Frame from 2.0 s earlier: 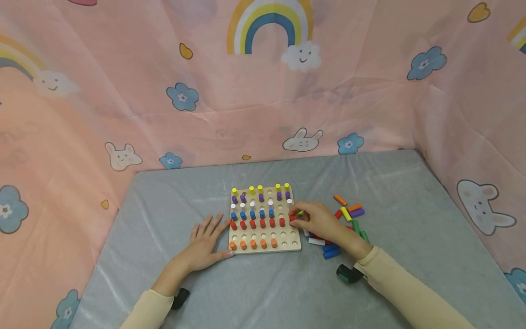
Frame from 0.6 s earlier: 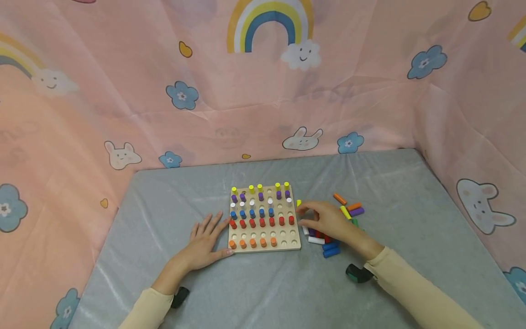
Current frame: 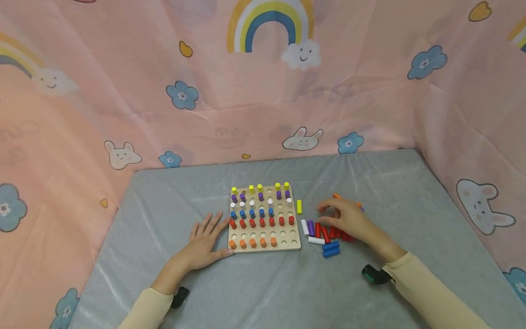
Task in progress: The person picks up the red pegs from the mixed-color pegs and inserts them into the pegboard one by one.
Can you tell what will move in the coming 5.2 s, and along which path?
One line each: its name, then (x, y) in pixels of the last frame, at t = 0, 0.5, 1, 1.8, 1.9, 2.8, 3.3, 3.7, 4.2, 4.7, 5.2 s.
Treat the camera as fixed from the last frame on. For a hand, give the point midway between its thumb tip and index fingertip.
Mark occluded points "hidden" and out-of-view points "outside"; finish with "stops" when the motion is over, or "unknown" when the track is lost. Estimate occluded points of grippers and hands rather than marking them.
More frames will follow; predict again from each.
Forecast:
red peg: (337, 213) (337, 213) (336, 215) (334, 213) (333, 213) (321, 209) (310, 210) (302, 211) (292, 215) (280, 218) (269, 220)
right hand: (324, 215) (336, 216) (340, 217) (335, 215) (335, 215) (324, 212) (313, 212) (306, 213) (297, 216) (284, 220) (275, 223)

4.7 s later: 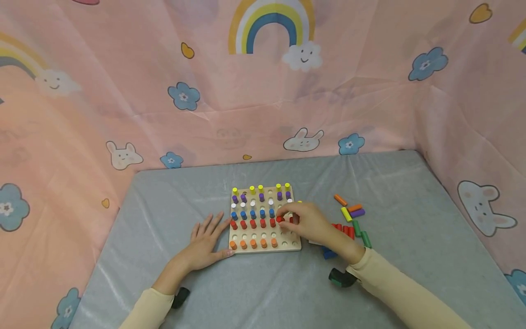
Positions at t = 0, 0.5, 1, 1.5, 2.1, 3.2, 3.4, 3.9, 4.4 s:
red peg: (280, 218) (270, 221) (259, 225) (251, 227) (241, 228) (233, 232) stops
right hand: (285, 221) (275, 223) (264, 227) (255, 228) (246, 229) (239, 232) stops

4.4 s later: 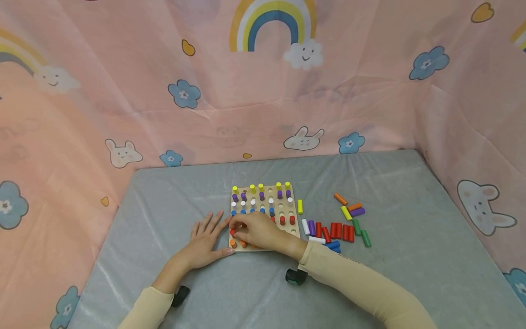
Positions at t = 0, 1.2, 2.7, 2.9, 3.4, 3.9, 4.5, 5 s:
right hand: (240, 231) (269, 220) (318, 211) (321, 214) (323, 220) stops

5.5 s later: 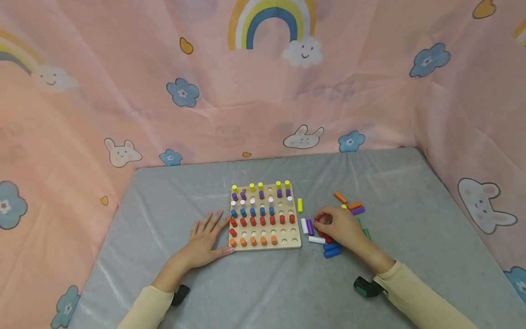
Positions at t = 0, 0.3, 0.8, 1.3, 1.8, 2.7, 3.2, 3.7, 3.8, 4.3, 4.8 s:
red peg: (317, 224) (317, 220) (314, 215) (308, 215) (301, 216) (284, 218) (274, 220) (266, 221) (265, 222) (258, 223) (253, 225)
right hand: (321, 222) (321, 220) (318, 216) (312, 215) (306, 217) (289, 220) (279, 221) (271, 222) (270, 222) (264, 223) (258, 226)

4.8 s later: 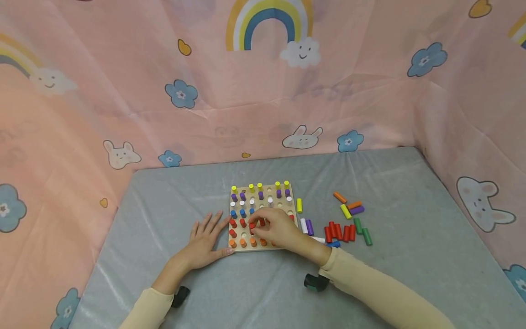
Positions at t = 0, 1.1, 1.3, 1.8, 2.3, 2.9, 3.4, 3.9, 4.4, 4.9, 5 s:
red peg: (252, 226) (243, 230) stops
right hand: (258, 226) (249, 230) (249, 230) (249, 230) (248, 230) (251, 227) (265, 221) (285, 219) (301, 216) (315, 217) (318, 218)

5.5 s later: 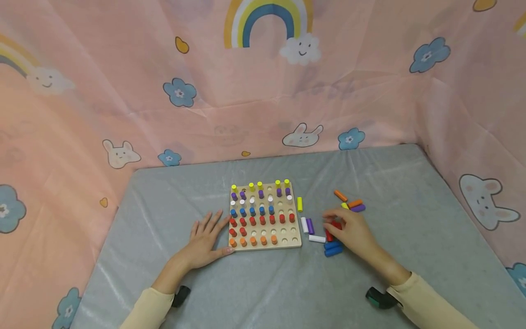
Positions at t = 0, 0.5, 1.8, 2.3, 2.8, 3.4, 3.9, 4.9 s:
red peg: (329, 236) (328, 234) (323, 230) (322, 228) (321, 225) (318, 221) (313, 220) (306, 219)
right hand: (329, 221) (332, 224) (327, 228) (326, 228) (324, 225) (322, 222) (317, 220) (309, 219)

